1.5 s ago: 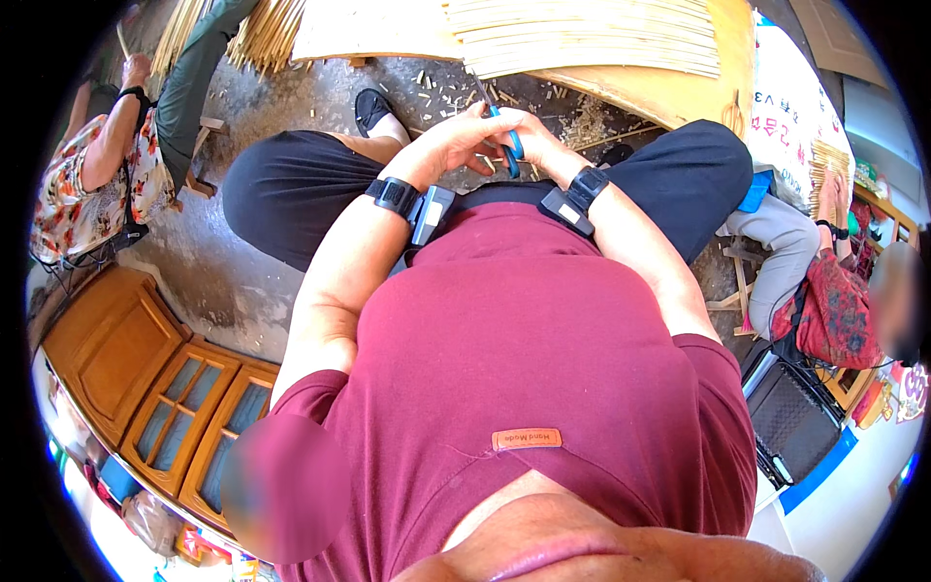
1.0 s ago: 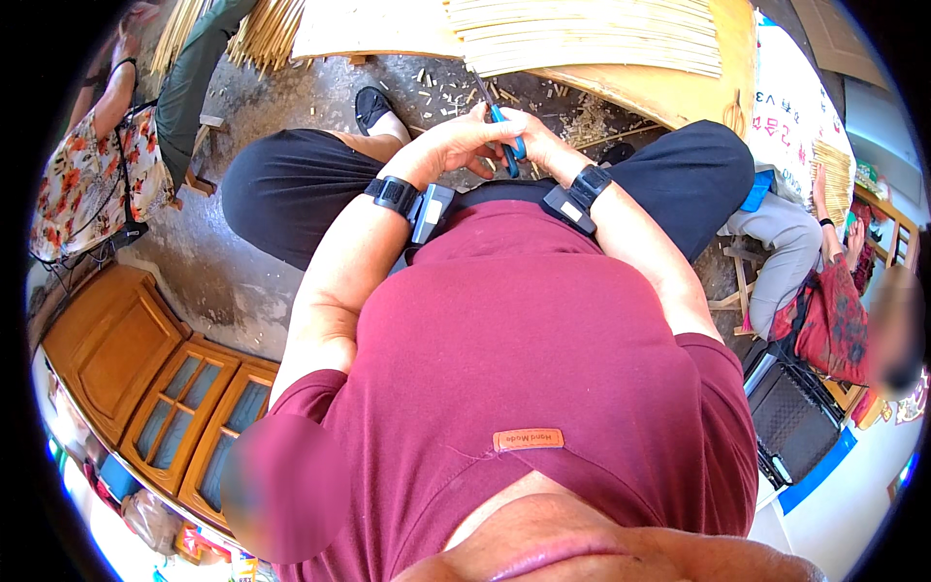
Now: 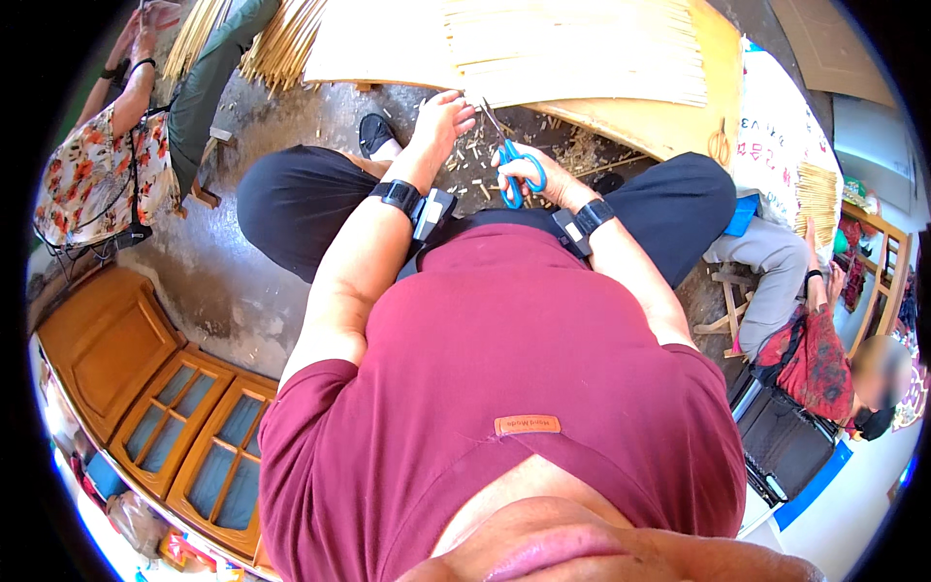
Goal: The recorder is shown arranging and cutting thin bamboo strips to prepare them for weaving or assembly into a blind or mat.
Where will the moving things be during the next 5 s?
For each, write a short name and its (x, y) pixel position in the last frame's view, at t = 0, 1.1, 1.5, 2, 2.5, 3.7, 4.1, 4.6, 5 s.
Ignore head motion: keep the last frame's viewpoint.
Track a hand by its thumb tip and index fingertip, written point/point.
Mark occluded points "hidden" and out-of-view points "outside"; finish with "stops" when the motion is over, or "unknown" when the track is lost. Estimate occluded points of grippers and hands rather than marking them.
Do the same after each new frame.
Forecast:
blue-handled scissors: (508, 151) (511, 135) (511, 132) (509, 130) (520, 135) (596, 114) (680, 142) (716, 159) (704, 149)
mat of bamboo strips: (570, 47) (580, 62) (578, 66) (575, 55) (578, 50) hidden (582, 41) (611, 38) (604, 38)
left hand: (462, 98)/(460, 88) (490, 127)/(493, 130) (469, 121)/(471, 87) (480, 127)/(468, 86) (484, 131)/(465, 86) unknown
right hand: (503, 165)/(496, 163) (495, 135)/(496, 145) (494, 132)/(497, 140) (492, 140)/(498, 144) (504, 137)/(506, 144) (574, 106)/(567, 109) (656, 134)/(666, 144) (698, 167)/(717, 164) (690, 163)/(704, 154)

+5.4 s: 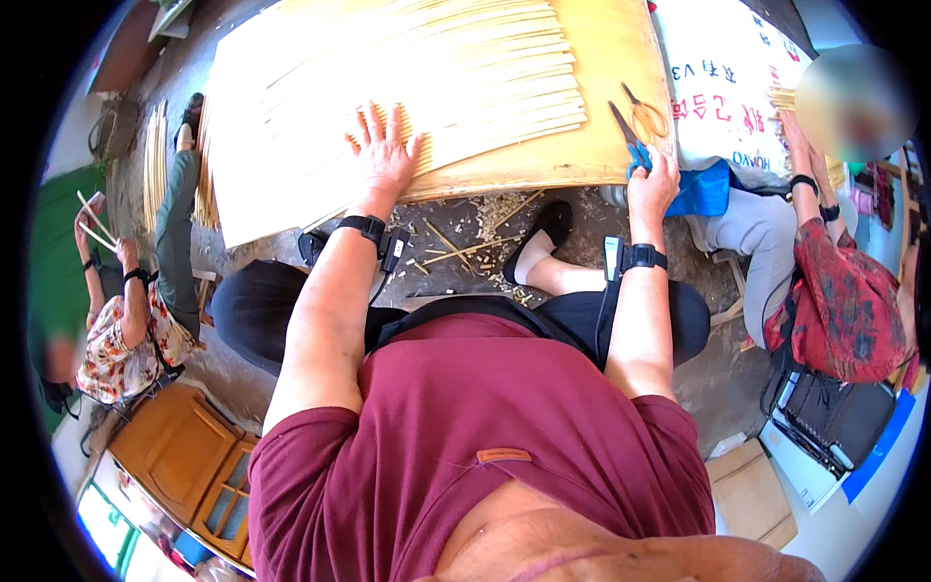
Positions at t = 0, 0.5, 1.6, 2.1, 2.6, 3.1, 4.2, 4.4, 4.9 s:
mat of bamboo strips: (408, 101) (393, 115) (366, 115) (397, 93) (395, 77) (404, 73) (400, 86) (401, 99) (400, 94)
needle with white thread: hidden hidden (661, 344) (581, 138) (581, 120) (556, 128) hidden hidden (527, 109)
right hand: (641, 163)/(649, 142) (439, 108)/(430, 101) (835, 404)/(814, 421) (638, 76)/(627, 67) (607, 84)/(594, 79) (575, 77)/(565, 76) (462, 93)/(468, 87) (460, 94)/(465, 87) (524, 55)/(523, 57)

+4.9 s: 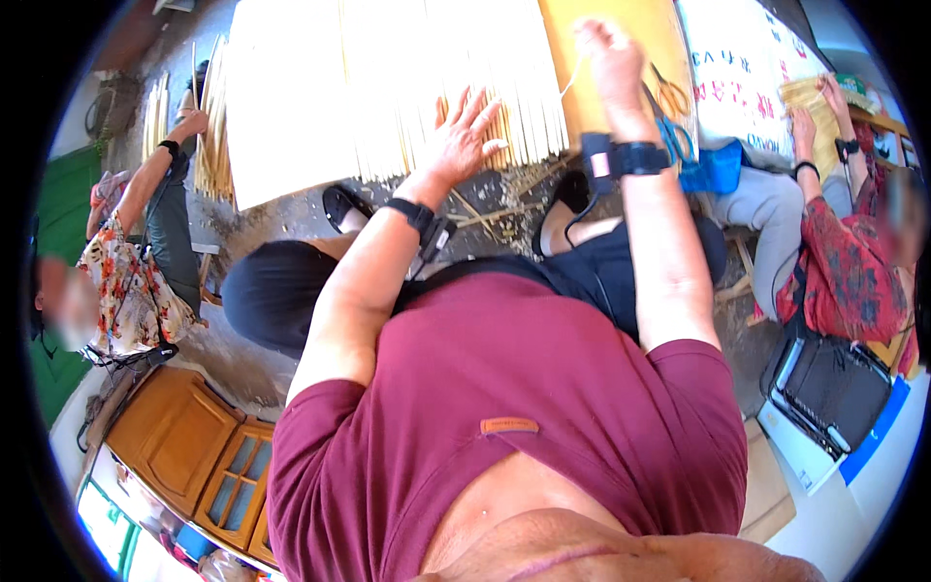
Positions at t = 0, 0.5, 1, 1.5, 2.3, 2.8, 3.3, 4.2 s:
needle with white thread: (575, 73) (637, 101) (609, 95) (649, 121) (643, 68) (636, 77) (503, 66) (507, 61)
left hand: (499, 135)/(489, 91) (433, 136)/(445, 142) (486, 154)/(496, 158) (463, 125)/(480, 134) (324, 157)/(327, 159) (233, 208)/(235, 211) (490, 56)/(495, 68) (486, 63)/(496, 72)
right hand: (576, 25)/(573, 27) (731, 49)/(723, 53) (728, 39)/(718, 38) (795, 87)/(788, 81) (730, 56)/(723, 55) (737, 64)/(729, 59) (522, 72)/(505, 49) (517, 52)/(531, 62)

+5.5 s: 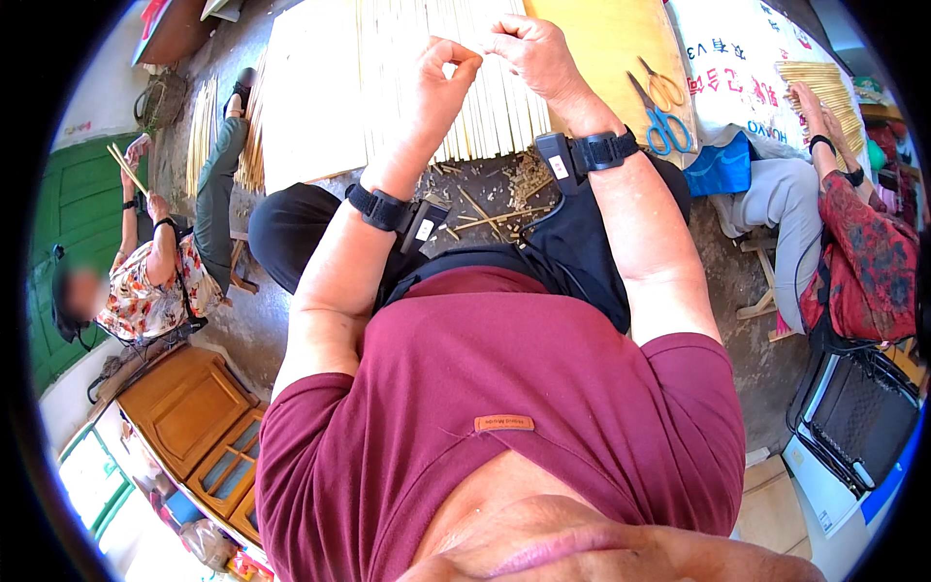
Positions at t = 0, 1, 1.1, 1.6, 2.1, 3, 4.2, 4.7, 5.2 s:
needle with white thread: (483, 55) (493, 53) (502, 47) (501, 46) (510, 55) (502, 44) (503, 52) (510, 48) (516, 44)
left hand: (475, 56)/(472, 58) (453, 46)/(443, 28) (444, 46)/(431, 23) (471, 43)/(495, 43) (482, 73)/(500, 81) (470, 51)/(494, 44) (480, 70)/(500, 70) (430, 47)/(433, 48) (463, 55)/(474, 48)
right hand: (481, 36)/(490, 43) (500, 32)/(511, 46) (527, 12)/(534, 26) (508, 32)/(514, 45) (514, 26)/(520, 41) (503, 31)/(509, 44) (508, 28)/(508, 38) (500, 28)/(499, 31) (482, 53)/(484, 58)

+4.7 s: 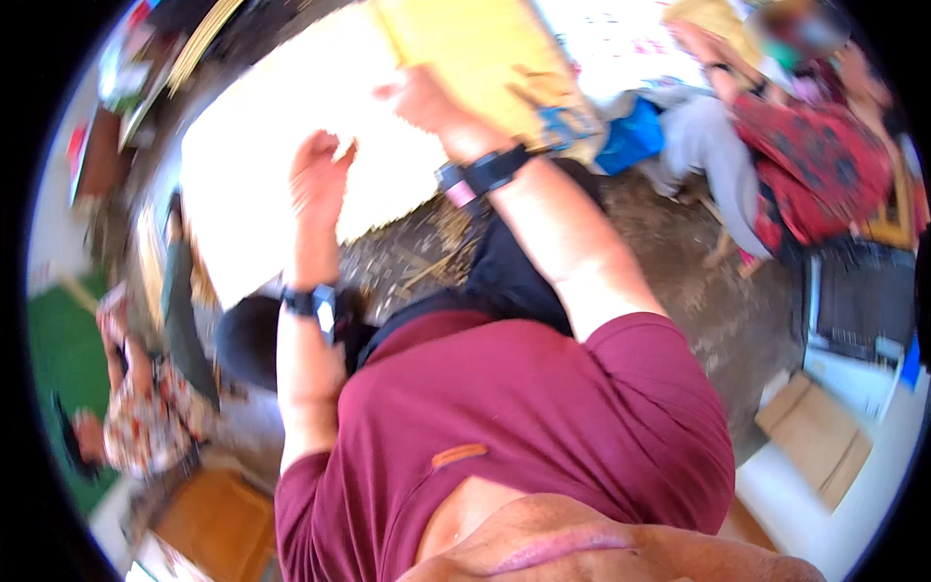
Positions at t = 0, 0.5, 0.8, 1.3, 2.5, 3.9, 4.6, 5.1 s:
needle with white thread: (377, 112) (381, 107) (383, 103) (384, 96) (368, 125) (381, 119) (429, 107) (473, 115)
left hand: (312, 134)/(315, 135) (344, 130)/(353, 120) (348, 121)/(367, 106) (368, 120)/(378, 112) (372, 131)/(368, 133) (354, 132)/(342, 120) (304, 171)/(307, 177) (435, 72)/(419, 44)
right hand: (366, 95)/(368, 97) (354, 126)/(360, 129) (384, 86)/(389, 97) (378, 90)/(390, 98) (365, 109)/(374, 113) (376, 115)/(379, 124) (501, 12)/(489, 12) (499, 33)/(505, 32)

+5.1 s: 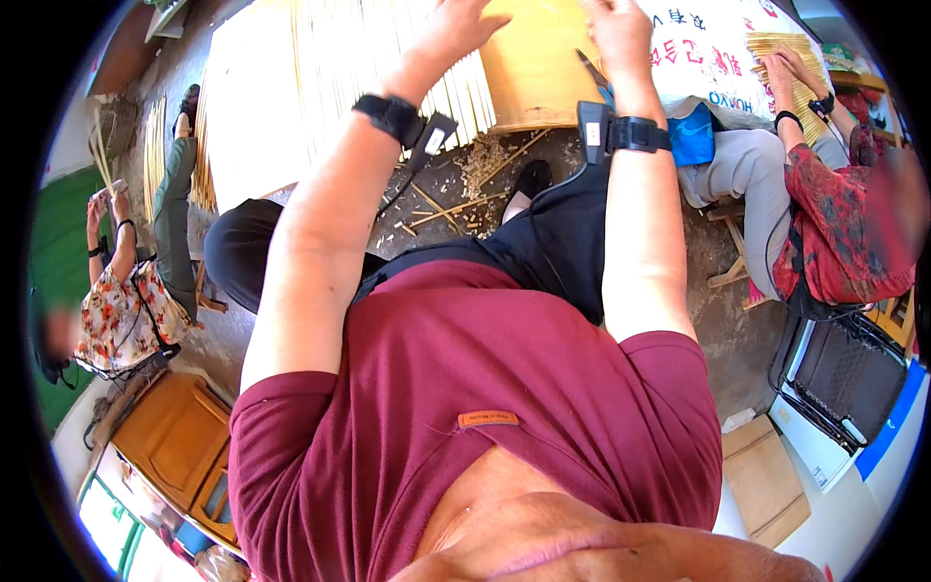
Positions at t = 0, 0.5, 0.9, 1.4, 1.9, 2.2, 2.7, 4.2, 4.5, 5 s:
mat of bamboo strips: (387, 65) (387, 65) (380, 47) (377, 44) (374, 45) (375, 47) (378, 61) (378, 37) stops
needle with white thread: (540, 71) (560, 85) (567, 79) stops
left hand: (511, 18)/outside (490, 100)/(470, 63) (359, 95)/(342, 73) (368, 109)/(347, 85) unknown
right hand: (591, 0)/(595, 1) (562, 47)/(563, 42) (450, 74)/(443, 54) (442, 114)/(451, 71) (442, 113)/(448, 71) (442, 110)/(448, 69) (432, 108)/(445, 71) (402, 48)/(417, 14) stops

